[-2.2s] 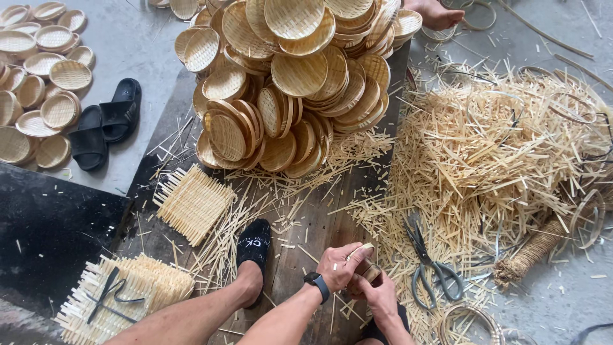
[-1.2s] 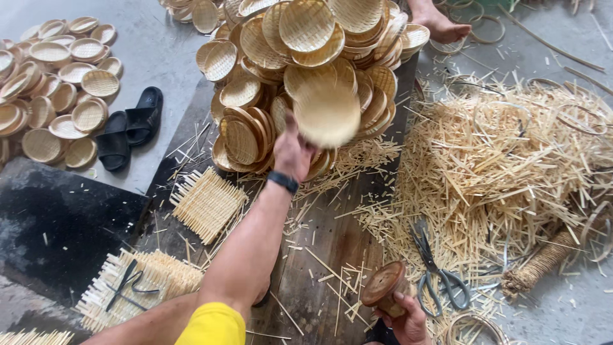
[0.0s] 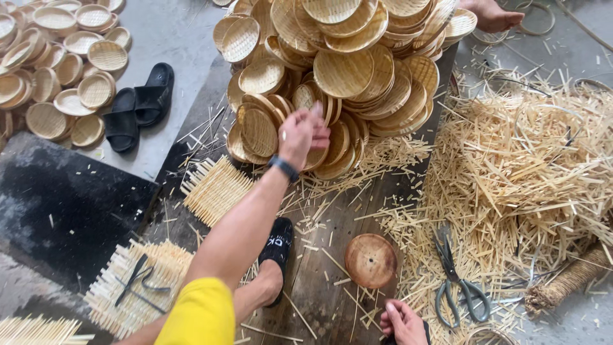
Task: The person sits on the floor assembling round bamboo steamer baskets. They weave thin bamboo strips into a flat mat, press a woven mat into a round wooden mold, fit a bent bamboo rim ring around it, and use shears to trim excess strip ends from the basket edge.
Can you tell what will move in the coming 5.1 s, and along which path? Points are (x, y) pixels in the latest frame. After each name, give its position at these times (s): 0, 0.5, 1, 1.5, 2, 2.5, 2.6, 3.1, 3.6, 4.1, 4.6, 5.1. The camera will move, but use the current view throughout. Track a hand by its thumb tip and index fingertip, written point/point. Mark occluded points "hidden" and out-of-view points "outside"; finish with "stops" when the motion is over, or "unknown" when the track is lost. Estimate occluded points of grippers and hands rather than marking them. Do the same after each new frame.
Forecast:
stack of woven bamboo baskets: (337, 11) outside outside hidden hidden hidden hidden hidden hidden hidden hidden hidden
woven bamboo mat: (217, 192) (217, 192) (217, 192) (215, 183) (230, 193) (236, 201) (238, 202) (216, 180) (364, 248) (357, 250) (339, 243) (372, 252)
bamboo rim ring: hidden hidden hidden hidden hidden hidden hidden hidden hidden hidden outside (474, 344)
left hand: (315, 105)/(311, 112) outside (257, 136)/(238, 105) (234, 204)/(228, 199) (238, 204)/(235, 197) (227, 220)/(215, 216) (225, 222)/(213, 219) (195, 189)/(193, 191) (336, 241)/(326, 222) (328, 245)/(317, 227) (312, 235)/(294, 210) (391, 244)/(387, 229)

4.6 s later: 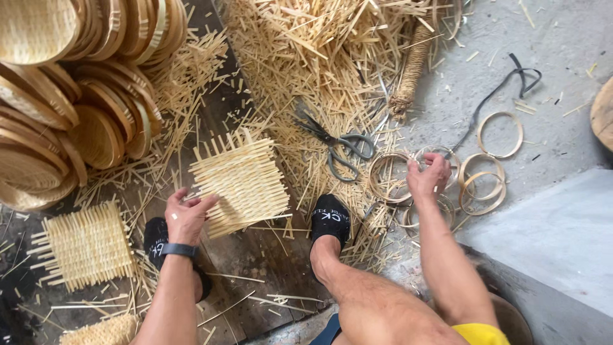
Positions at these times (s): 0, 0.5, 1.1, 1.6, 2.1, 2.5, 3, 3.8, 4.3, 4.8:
woven bamboo mat: (240, 185) (241, 183) (241, 183) (241, 183) (241, 183) (241, 183) (241, 183) (250, 178) (254, 177) (256, 178)
bamboo rim ring: (433, 169) (388, 169) (366, 204) (338, 220) (287, 189) (290, 197) (263, 172) (258, 175) (264, 172) (268, 173)
left hand: (215, 197)/(184, 189) (264, 156)/(253, 145) (323, 158)/(336, 166) (287, 154)/(296, 194) (240, 163)/(253, 173) (257, 166)/(247, 182) (231, 173)/(228, 167) (228, 176)/(223, 173) (235, 175)/(231, 173) (238, 177)/(233, 175)
right hand: (406, 160)/(420, 154) (395, 143)/(394, 139) (361, 167)/(358, 164) (315, 189)/(306, 182) (321, 153)/(313, 172) (304, 156)/(315, 172) (294, 153)/(295, 149) (280, 160)/(281, 154) (286, 160)/(287, 155) (290, 160)/(292, 155)

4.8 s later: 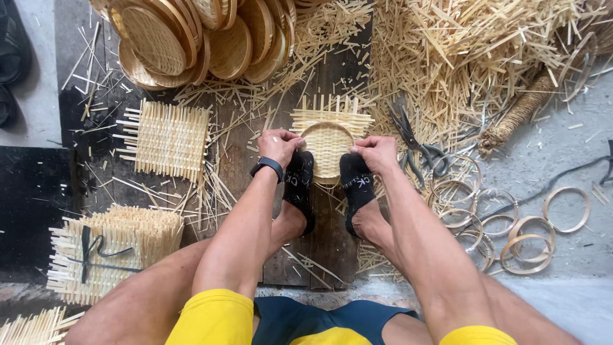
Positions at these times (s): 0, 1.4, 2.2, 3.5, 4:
round wooden mold: hidden hidden (315, 156) (334, 148) (331, 145)
metal shears: (414, 146) (414, 146) (402, 145) (378, 172) (386, 159)
woven bamboo mat: (329, 147) (330, 152) (340, 179) hidden hidden
bamboo rim ring: (328, 149) (328, 160) (315, 156) (334, 149) (331, 147)
left hand: (301, 141)/(297, 138) (328, 122)/(326, 128) (316, 186)/(314, 174) (349, 157)/(313, 139) (343, 157)/(313, 130)
right hand: (352, 147)/(355, 143) (342, 137)/(351, 153) (408, 173)/(419, 150) (379, 189)/(397, 185) (395, 166)/(406, 164)

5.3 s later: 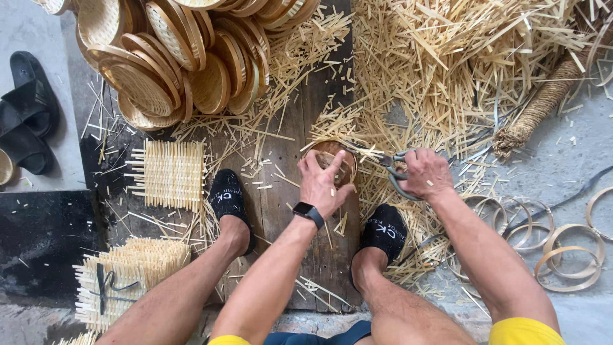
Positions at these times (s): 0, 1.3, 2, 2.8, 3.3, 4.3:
round wooden mold: (332, 164) (330, 166) (332, 169) (333, 177) (341, 187) (338, 175)
metal shears: (389, 162) (386, 166) (388, 157) (432, 142) stops
bamboo rim ring: (331, 165) (330, 166) (333, 168) (333, 176) (341, 186) (344, 170)
left hand: (339, 187)/(343, 153) (329, 186)/(332, 150) (332, 194)/(344, 167) (322, 155)/(318, 150) (330, 161)/(328, 158) (327, 173)/(328, 169)
right hand: (400, 170)/(412, 159) (398, 172)/(409, 161) (402, 166)/(413, 158) (402, 171)/(419, 155) (360, 177)/(361, 178) (373, 182)/(370, 183)

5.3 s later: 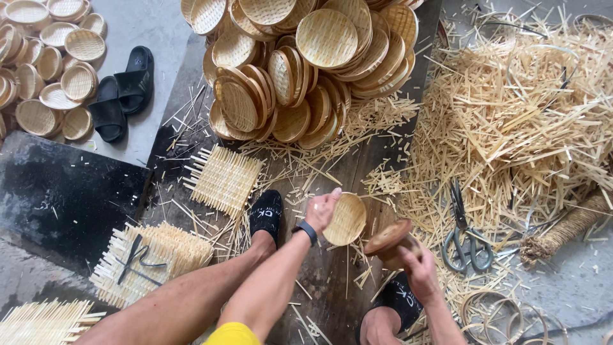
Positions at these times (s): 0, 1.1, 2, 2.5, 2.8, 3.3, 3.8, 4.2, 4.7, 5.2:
round wooden mold: (389, 241) (364, 217) (359, 217) (359, 217) (359, 217) hidden hidden hidden hidden hidden
woven bamboo mat: (225, 180) (225, 180) (225, 176) (215, 171) (218, 173) (370, 215) (362, 215) (360, 217) (359, 216) (348, 211)
left hand: (343, 190)/(341, 199) (329, 203)/(326, 188) (240, 202)/(226, 179) (210, 175)/(213, 164) (193, 157)/(191, 144) (329, 241)/(353, 229) (334, 206)/(326, 201) (321, 194)/(326, 201) (325, 211)/(319, 205) (308, 202)/(304, 196)
right hand: (402, 248)/(397, 236) (374, 227)/(371, 224) (377, 241)/(368, 246) (373, 238)/(364, 242) (375, 238)/(369, 242) (394, 224)/(383, 219) (376, 226)/(379, 222) (375, 229)/(378, 224) (371, 228)/(375, 224) (372, 217)/(380, 215)

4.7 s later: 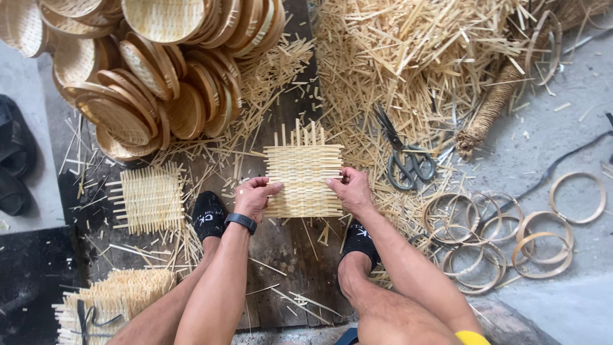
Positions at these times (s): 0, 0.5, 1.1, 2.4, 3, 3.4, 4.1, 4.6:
bamboo rim ring: (450, 218) (450, 218) (443, 216) (295, 186) (318, 212) (307, 185) (309, 178) (307, 178)
left hand: (279, 184)/(272, 181) (260, 183)/(255, 178) (267, 161)/(255, 146) (253, 152)/(273, 158) (301, 149)/(294, 162) (285, 153)/(283, 151) (288, 170)/(281, 165) (286, 167)/(280, 162)
right hand: (327, 181)/(330, 176) (321, 172)/(329, 165) (425, 200)/(427, 203) (344, 156)/(326, 163) (349, 151)/(352, 180) (352, 162)/(353, 158) (337, 167)/(339, 162) (333, 166)/(336, 161)

